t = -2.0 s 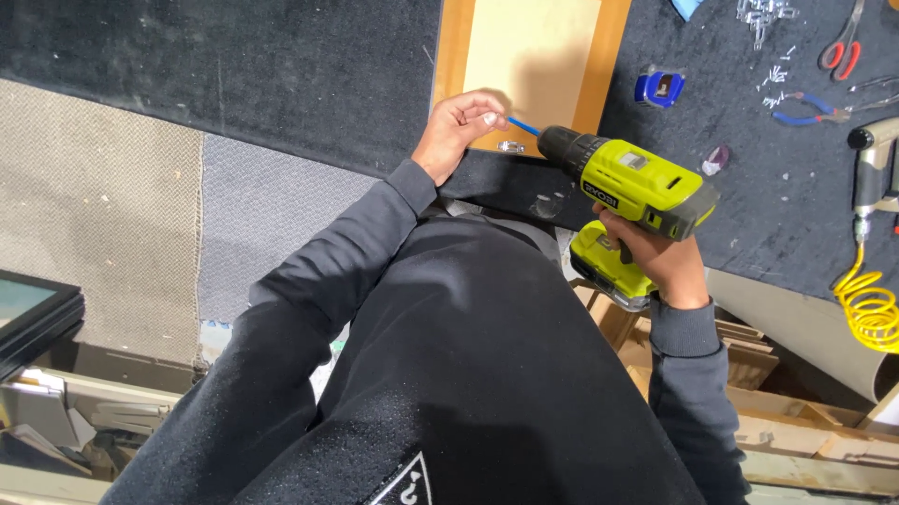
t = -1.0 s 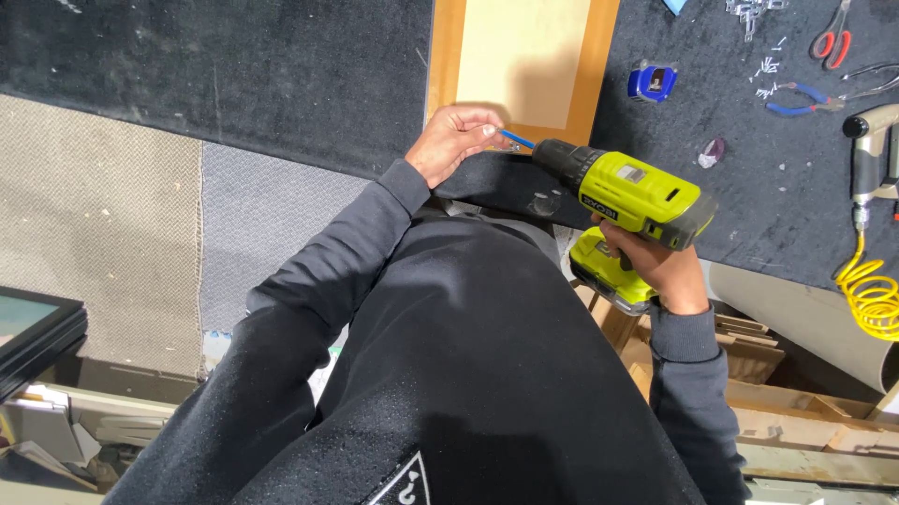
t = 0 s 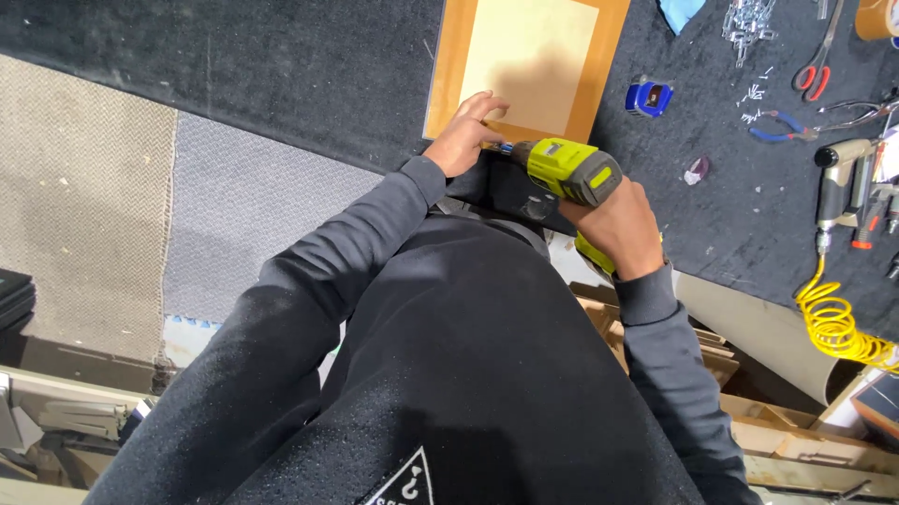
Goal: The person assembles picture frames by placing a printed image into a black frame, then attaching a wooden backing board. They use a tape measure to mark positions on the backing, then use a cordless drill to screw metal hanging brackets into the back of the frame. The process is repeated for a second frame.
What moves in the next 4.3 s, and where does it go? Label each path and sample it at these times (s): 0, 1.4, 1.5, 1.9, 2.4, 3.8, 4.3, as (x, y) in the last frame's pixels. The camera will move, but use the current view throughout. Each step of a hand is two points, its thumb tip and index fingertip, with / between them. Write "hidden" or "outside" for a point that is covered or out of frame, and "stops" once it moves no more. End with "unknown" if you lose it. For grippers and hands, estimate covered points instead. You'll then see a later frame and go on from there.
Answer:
lime green cordless drill: (569, 174) (543, 169) (549, 170) (550, 178) (549, 172) (535, 171) (692, 196)
left hand: (486, 134)/(506, 142) (447, 111)/(477, 91) (437, 95)/(456, 69) (446, 108)/(451, 68) stops
right hand: (564, 199)/(570, 170) (542, 197)/(548, 184) (546, 201)/(546, 167) (544, 213)/(569, 183) (544, 204)/(570, 181) (544, 195)/(552, 182) (654, 204)/(662, 184)

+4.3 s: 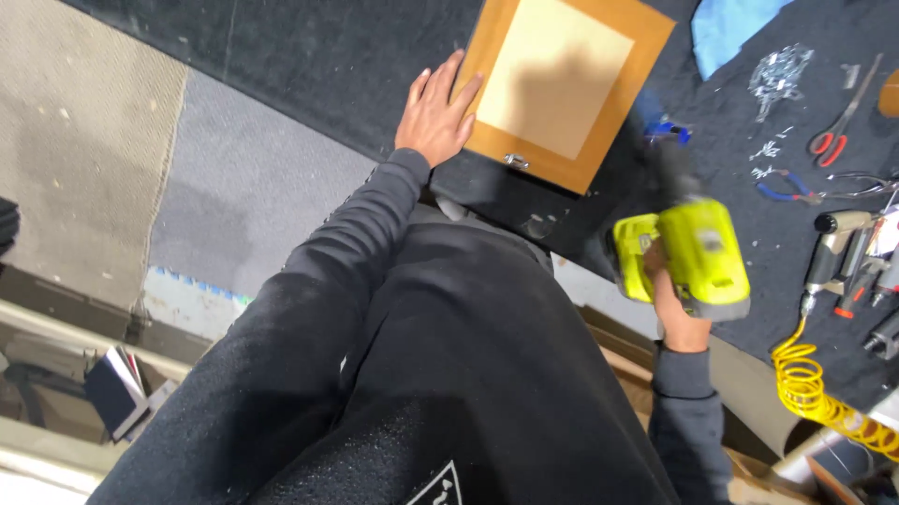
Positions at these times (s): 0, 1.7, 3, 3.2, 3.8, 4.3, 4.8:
black picture frame with airplane print and brown backing: (555, 76) (490, 167) outside outside outside hidden outside
left hand: (468, 113)/(478, 78) (338, 166)/(331, 137) outside outside unknown
right hand: (653, 253)/(664, 235) (608, 281)/(612, 242) outside outside outside outside outside

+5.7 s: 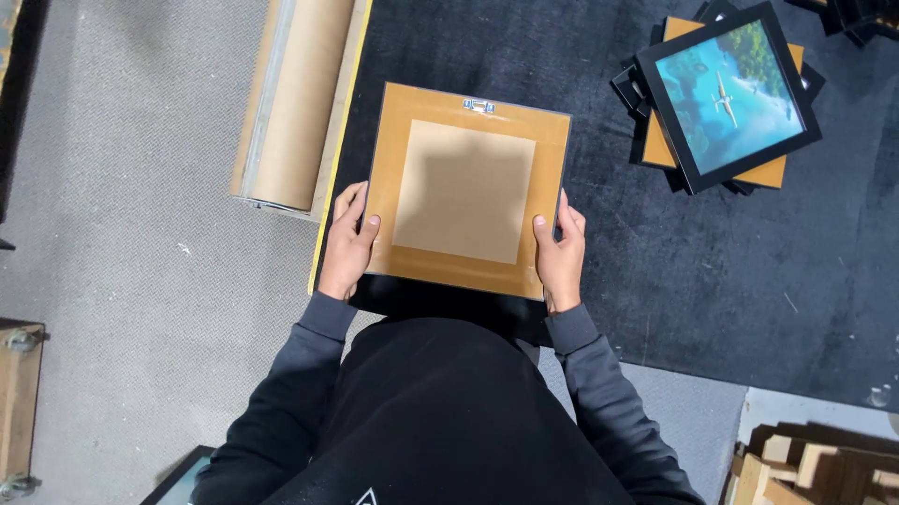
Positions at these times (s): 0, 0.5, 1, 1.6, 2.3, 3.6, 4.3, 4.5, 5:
black picture frame with airplane print and brown backing: (728, 97) (728, 97) (728, 97) (724, 101) (771, 145) (898, 329) (864, 334) (868, 330) (839, 299)
left hand: (376, 216)/(367, 182) (375, 218)/(365, 184) (354, 214)/(359, 193) (366, 373)/(390, 356) (500, 405)/(503, 398) (841, 318)/(796, 301) (826, 331)/(790, 301) (832, 337)/(805, 304) (829, 317)/(800, 283)
right hand: (539, 220)/(566, 190) (539, 217)/(564, 188) (624, 238)/(627, 225) (686, 190)/(675, 192) (768, 230)/(745, 230) outside outside outside outside

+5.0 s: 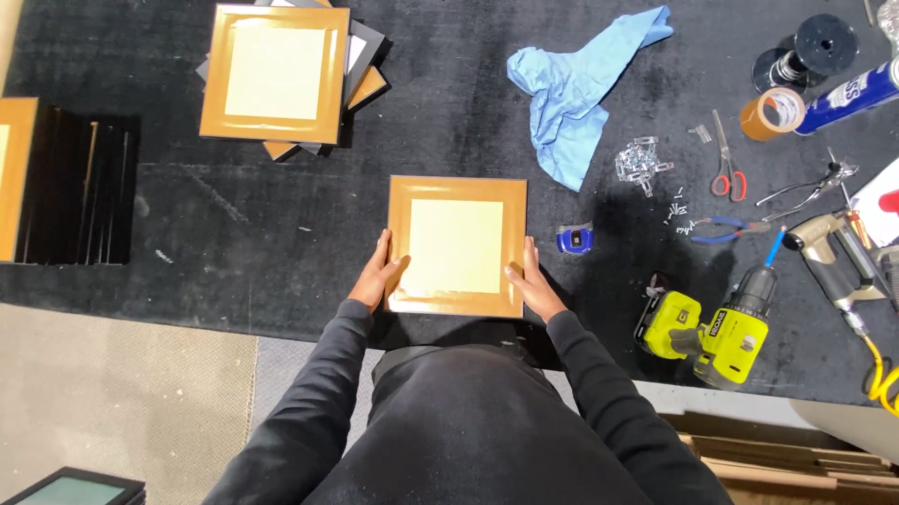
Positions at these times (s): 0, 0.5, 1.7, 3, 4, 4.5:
black picture frame with airplane print and brown backing: (457, 245) (456, 242) (459, 246) (483, 227) stops
blue tape measure: (575, 240) (575, 240) (570, 268) hidden (442, 314) (442, 315)
left hand: (401, 261)/(386, 231) (402, 260)/(389, 228) (419, 304)/(399, 268) (422, 308)/(417, 315) (445, 313)/(449, 321) (445, 316)/(448, 319)
right hand: (504, 268)/(527, 238) (505, 271)/(529, 235) (556, 280)/(583, 258) (518, 286)/(525, 279) (506, 287)/(513, 283) (510, 287)/(516, 284)

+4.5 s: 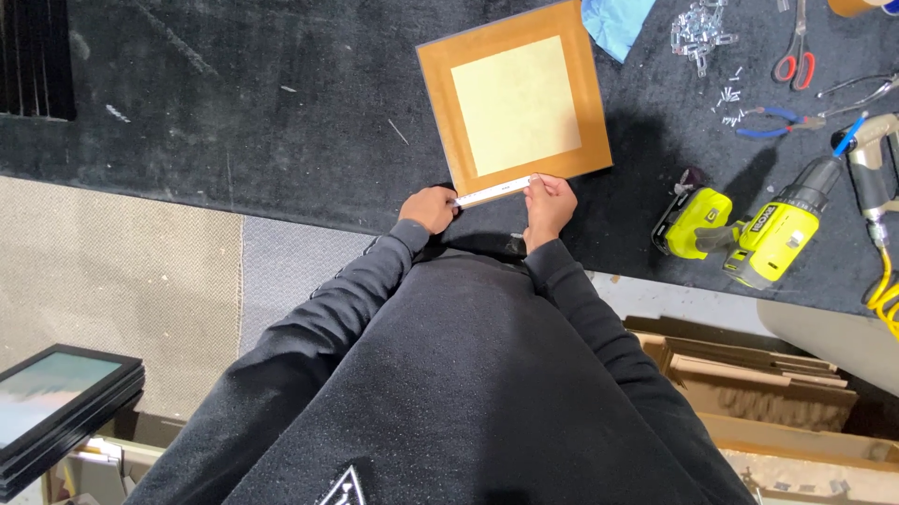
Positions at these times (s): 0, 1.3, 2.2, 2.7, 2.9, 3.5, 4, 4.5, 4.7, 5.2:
black picture frame with airplane print and brown backing: (515, 105) (515, 105) (515, 105) (491, 112) stops
blue tape measure: (449, 205) (440, 212) (562, 110) (628, 54) stops
small metal hanging bracket: hidden hidden (715, 63) (682, 70) (527, 146) (491, 185) stops
left hand: (453, 206)/(455, 210) (462, 194)/(464, 209) (671, 62)/(685, 55) (448, 148)/(451, 135) (434, 177)/(438, 162) (485, 194)/(485, 176) (483, 193)/(483, 180) (471, 176)/(480, 167) (488, 157)/(502, 150) (687, 124)/(698, 111)
right hand: (529, 176)/(536, 173) (637, 139)/(638, 138) (720, 61)/(725, 63) (687, 84)/(693, 79) (533, 145)/(531, 138) (500, 188)/(501, 177) (501, 188)/(500, 180) (570, 246)/(573, 237) (658, 266)/(691, 281) (689, 229)/(699, 228)

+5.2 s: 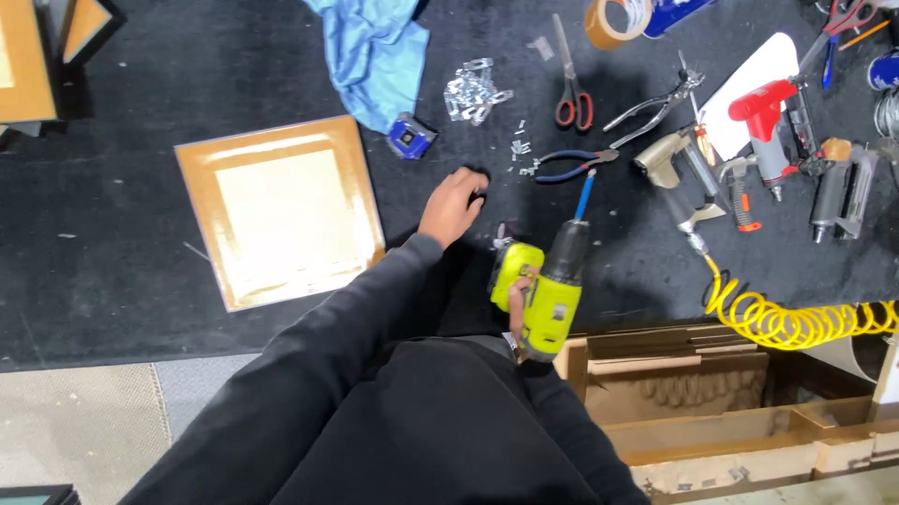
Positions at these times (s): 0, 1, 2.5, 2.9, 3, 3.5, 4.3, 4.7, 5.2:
lime green cordless drill: (545, 300) (544, 305) hidden (428, 318) (403, 344) (429, 339) (268, 376) (278, 360) (274, 355)
small silver screw: hidden hidden hidden (231, 286) (224, 293) (224, 312) (304, 282) hidden hidden
left hand: (477, 199)/(482, 188) (513, 179)/(516, 178) (231, 229)/(243, 224) (229, 286)/(239, 278) (220, 295)/(230, 285) (226, 311)/(229, 308) (301, 280)/(312, 277) (309, 283)/(334, 275) (312, 287)/(337, 274)
right hand: (516, 291)/(524, 288) (534, 284)/(546, 280) unknown

